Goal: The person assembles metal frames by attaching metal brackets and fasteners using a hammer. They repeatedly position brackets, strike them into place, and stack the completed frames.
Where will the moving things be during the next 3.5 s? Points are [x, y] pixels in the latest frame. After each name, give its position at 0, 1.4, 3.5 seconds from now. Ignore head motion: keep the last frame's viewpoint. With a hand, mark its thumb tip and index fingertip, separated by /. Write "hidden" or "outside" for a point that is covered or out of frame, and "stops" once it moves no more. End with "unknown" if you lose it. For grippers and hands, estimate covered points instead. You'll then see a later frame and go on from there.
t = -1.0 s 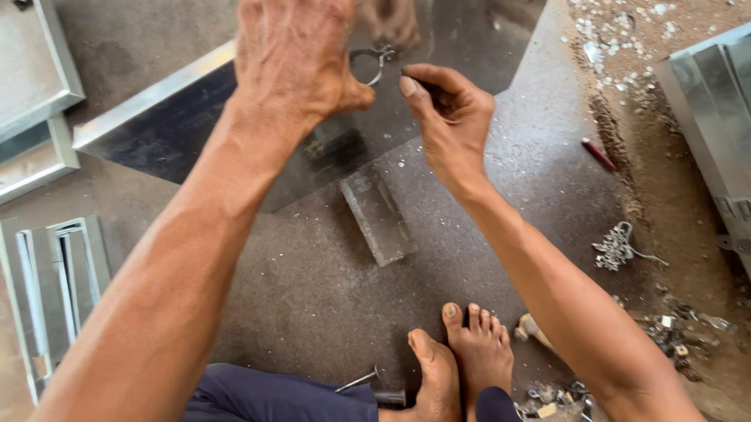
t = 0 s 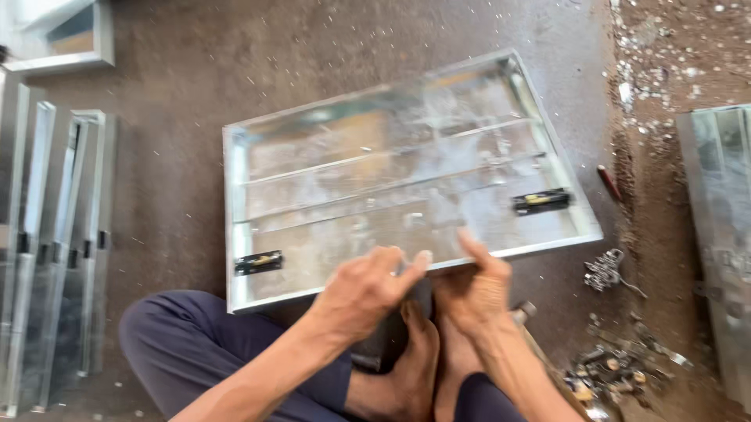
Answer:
rectangular sheet-metal frame panel with two black latches: [399, 182] [346, 152] outside
wooden-handled hammer: [542, 349] [448, 242] hidden
left hand: [390, 274]/[430, 241] [360, 254]/[408, 214] outside
right hand: [467, 236]/[455, 227] [489, 280]/[490, 280] unknown

